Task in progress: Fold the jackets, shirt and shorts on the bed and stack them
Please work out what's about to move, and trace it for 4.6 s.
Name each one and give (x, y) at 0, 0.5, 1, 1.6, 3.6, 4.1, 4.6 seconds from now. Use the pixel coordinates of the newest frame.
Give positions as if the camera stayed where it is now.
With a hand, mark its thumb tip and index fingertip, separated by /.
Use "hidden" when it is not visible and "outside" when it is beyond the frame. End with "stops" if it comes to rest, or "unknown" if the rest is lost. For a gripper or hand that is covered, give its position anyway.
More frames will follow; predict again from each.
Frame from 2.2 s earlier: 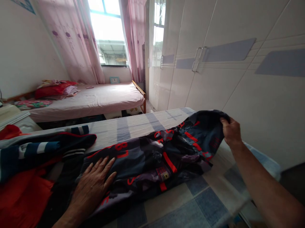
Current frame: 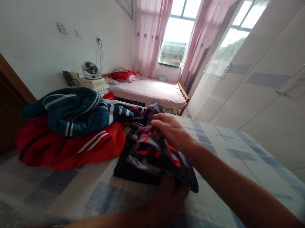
black jacket with red lettering: (160, 155) (154, 159) (161, 154) (179, 165) (196, 153) (282, 181) (241, 157)
right hand: (149, 124)/(150, 125) (158, 128)/(161, 125) (185, 133)/(184, 141) (193, 148)/(194, 135) (228, 141)/(224, 140) outside outside

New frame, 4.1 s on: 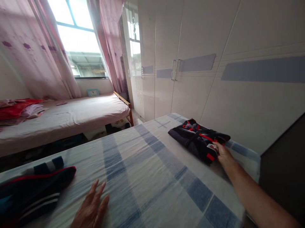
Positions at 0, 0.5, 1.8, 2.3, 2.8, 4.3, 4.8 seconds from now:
black jacket with red lettering: (199, 139) (175, 144) stops
teal jacket with gray sleeves: (6, 203) (6, 203) (6, 203) hidden outside outside outside
left hand: (104, 199)/(105, 183) (107, 197)/(108, 185) (105, 207)/(104, 192) unknown
right hand: (211, 143)/(214, 142) (213, 135)/(223, 125) unknown

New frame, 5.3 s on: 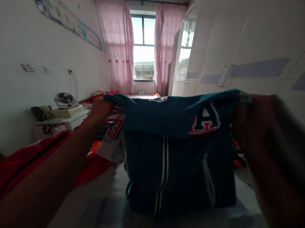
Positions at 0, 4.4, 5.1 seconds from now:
teal jacket with gray sleeves: (174, 152) (160, 156) (162, 159)
right hand: (223, 108)/(219, 102) (208, 154)/(209, 158) (220, 157)/(221, 152)

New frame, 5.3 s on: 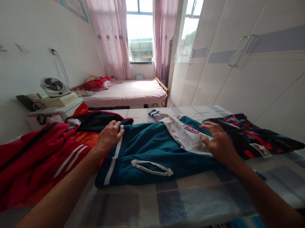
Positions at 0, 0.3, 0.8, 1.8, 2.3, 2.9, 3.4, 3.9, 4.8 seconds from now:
left hand: (123, 130)/(120, 123) (124, 128)/(125, 128) (137, 138)/(139, 130) (169, 121)/(170, 118) (157, 116)/(156, 116) (129, 141)/(132, 137) (112, 163)/(124, 158) (133, 169)/(137, 155) (176, 152)/(177, 142)
right hand: (203, 135)/(201, 128) (192, 137)/(191, 133) (190, 139)/(187, 133) (190, 138)/(186, 133) (196, 136)/(195, 128) (206, 141)/(203, 141) (214, 153)/(209, 153) (190, 156)/(185, 147) (192, 132)/(186, 127)

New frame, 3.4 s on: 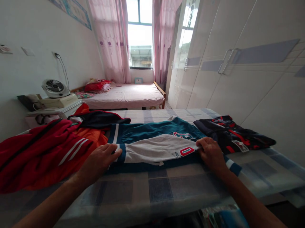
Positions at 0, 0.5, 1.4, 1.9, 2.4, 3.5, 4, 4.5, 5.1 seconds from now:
teal jacket with gray sleeves: (160, 146) (160, 146) (157, 149) (160, 152) (157, 148) (158, 148) (156, 149) (157, 148) (159, 151)
left hand: (110, 154)/(121, 151) (129, 160)/(133, 149) (167, 147)/(169, 140) (168, 147)/(169, 138) (167, 147)/(169, 140) (139, 126)/(142, 125) (129, 121)/(129, 122) (126, 125)/(128, 123) (118, 141)/(128, 140)
right hand: (200, 148)/(196, 148) (179, 150)/(175, 143) (182, 129)/(177, 126) (183, 135)/(185, 139) (185, 92)/(183, 92) (179, 122)/(180, 126) (173, 116)/(173, 117) (177, 115)/(176, 115) (188, 132)/(187, 133)

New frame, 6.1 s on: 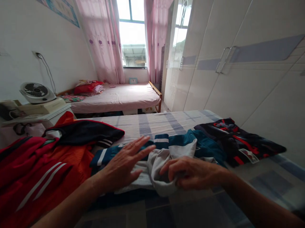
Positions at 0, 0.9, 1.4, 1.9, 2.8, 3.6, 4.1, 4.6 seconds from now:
teal jacket with gray sleeves: (160, 166) (160, 167) (156, 166) (158, 164) (155, 166) (160, 163) (113, 174) (126, 171)
left hand: (137, 167)/(151, 147) (152, 160)/(154, 157) (112, 154)/(114, 151) (126, 166)/(131, 153) (140, 185)/(143, 166) (173, 166)/(168, 156) outside/(145, 189) (101, 205)/(107, 197)
right hand: (184, 185)/(176, 186) (193, 138)/(189, 140) (184, 130)/(186, 135) (187, 129)/(189, 134) (221, 152)/(226, 157) (211, 150)/(213, 148) (97, 172)/(99, 157) (142, 135)/(145, 136)

